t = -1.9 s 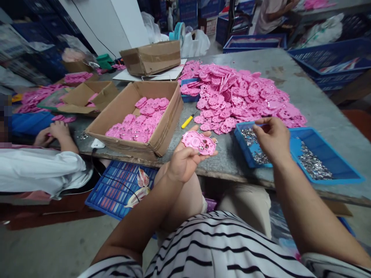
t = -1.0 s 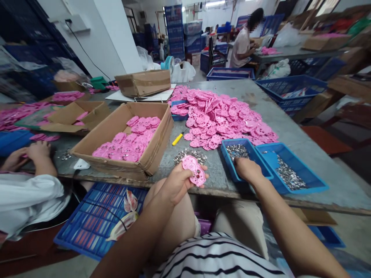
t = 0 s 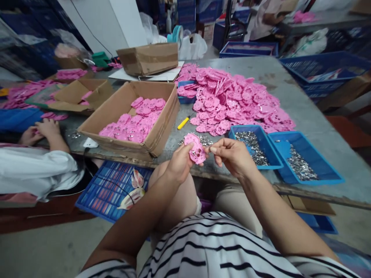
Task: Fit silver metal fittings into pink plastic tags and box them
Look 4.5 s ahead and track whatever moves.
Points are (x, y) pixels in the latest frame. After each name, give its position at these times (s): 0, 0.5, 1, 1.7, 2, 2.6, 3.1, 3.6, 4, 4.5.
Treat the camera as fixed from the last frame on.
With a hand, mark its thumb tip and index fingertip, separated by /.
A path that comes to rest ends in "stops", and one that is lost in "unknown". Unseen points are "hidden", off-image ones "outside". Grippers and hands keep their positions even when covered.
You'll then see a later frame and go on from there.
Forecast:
small silver metal fitting: (209, 148) (199, 152) (198, 153) hidden hidden hidden hidden hidden hidden hidden
small silver metal fitting: hidden hidden hidden hidden hidden (245, 137) (205, 150) (203, 155) (202, 156) (198, 152)
left hand: (197, 143)/(199, 142) (193, 143)/(198, 141) (194, 144)/(199, 143) (196, 145)/(204, 142) (195, 146)/(204, 142) (199, 146)/(201, 145) (214, 157)/(201, 148) (211, 159)/(200, 148) (207, 157)/(197, 147) (178, 132)/(198, 130)
right hand: (208, 149)/(212, 151) (197, 150)/(201, 154) (195, 151)/(201, 151) (243, 153)/(239, 154) (246, 149)/(241, 149) (241, 137)/(246, 142) (207, 152)/(204, 155) (207, 157)/(205, 158) (203, 155)/(205, 159) (199, 150)/(203, 158)

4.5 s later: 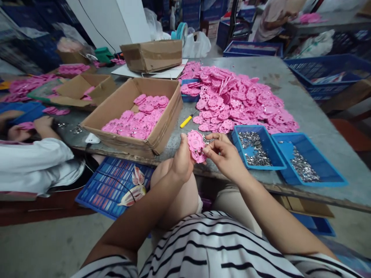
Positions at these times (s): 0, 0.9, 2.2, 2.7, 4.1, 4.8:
left hand: (183, 130)/(203, 129) (186, 132)/(195, 123) (208, 153)/(201, 131) (209, 156)/(202, 133) (212, 157)/(207, 144) (210, 152)/(203, 142)
right hand: (204, 148)/(207, 156) (205, 144)/(208, 151) (282, 153)/(276, 158) (271, 155)/(267, 155) (292, 154)/(287, 155) (217, 140)/(217, 145)

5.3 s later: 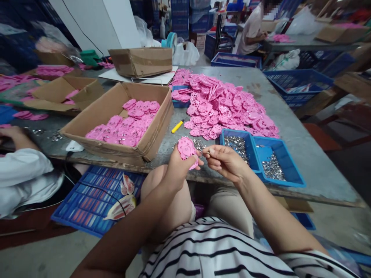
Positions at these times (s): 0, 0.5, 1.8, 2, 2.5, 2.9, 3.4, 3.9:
pink plastic tag: (188, 152) (188, 150) (182, 148) (187, 153) (192, 159) stops
left hand: (200, 156)/(191, 144) (201, 155)/(192, 144) (197, 151)/(183, 142) (193, 145)/(189, 142) (190, 140)/(200, 142) (189, 140)/(199, 142) (192, 143)/(198, 142) (203, 160)/(197, 145)
right hand: (208, 152)/(203, 152) (206, 150)/(203, 151) (194, 151)/(198, 157) (198, 148)/(201, 154) (196, 157)/(201, 164) (195, 158)/(202, 164) (194, 157)/(197, 161) (198, 154)/(199, 158)

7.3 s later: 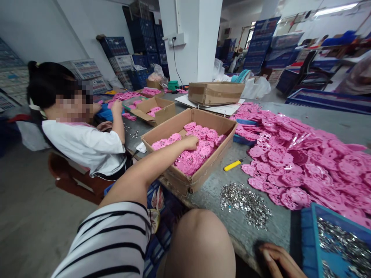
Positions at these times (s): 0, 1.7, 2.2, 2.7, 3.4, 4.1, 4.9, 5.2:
pink plastic tag: hidden hidden hidden hidden hidden (286, 195) (259, 201) (259, 202)
left hand: (194, 150)/(197, 148) (197, 135)/(197, 135) (174, 122)/(176, 124) (194, 109)/(192, 106) (353, 244)/(343, 213) (274, 202)/(269, 195) (265, 209)/(266, 203) (265, 214)/(265, 204)

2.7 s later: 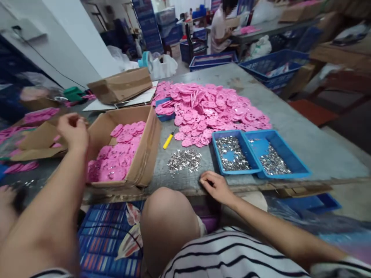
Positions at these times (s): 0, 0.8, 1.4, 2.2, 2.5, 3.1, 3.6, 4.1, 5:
pink plastic tag: hidden hidden (198, 138) (186, 153) (187, 154) (186, 154) (185, 153) (184, 153) (187, 150)
left hand: (91, 114)/(85, 112) (200, 148)/(195, 134) (191, 147)/(189, 145) (191, 156)/(190, 152) (192, 159)/(191, 152) (196, 160)/(193, 155) (194, 158)/(189, 151) (193, 157)/(189, 152) (198, 163)/(189, 143)
right hand: (201, 179)/(202, 186) (207, 152)/(209, 142) (201, 145)/(200, 147) (205, 160)/(204, 163) (206, 161)/(205, 162) (197, 156)/(200, 156) (196, 156)/(195, 155) (194, 158)/(197, 161) (194, 151)/(198, 155)

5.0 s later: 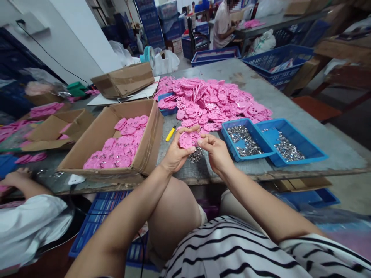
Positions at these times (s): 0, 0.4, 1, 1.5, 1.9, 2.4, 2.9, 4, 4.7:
pink plastic tag: (190, 140) (191, 140) (189, 139) (186, 142) (189, 144) (191, 147) (193, 147) (195, 143) (195, 142)
small silver metal fitting: hidden hidden hidden hidden hidden hidden (213, 146) (201, 145) (199, 145)
left hand: (200, 150)/(192, 133) (201, 149)/(190, 134) (198, 148)/(190, 131) (189, 147)/(186, 130) (191, 149)/(190, 137) (193, 151)/(191, 139) (195, 148)/(195, 140) (195, 142)/(194, 128) (195, 143)/(194, 128)
right hand: (196, 141)/(200, 145) (194, 140)/(199, 145) (194, 140)/(198, 144) (220, 135)/(219, 134) (237, 147)/(235, 146) (238, 145)/(234, 144) (210, 145)/(216, 146) (200, 145)/(203, 149) (197, 144)/(203, 147)

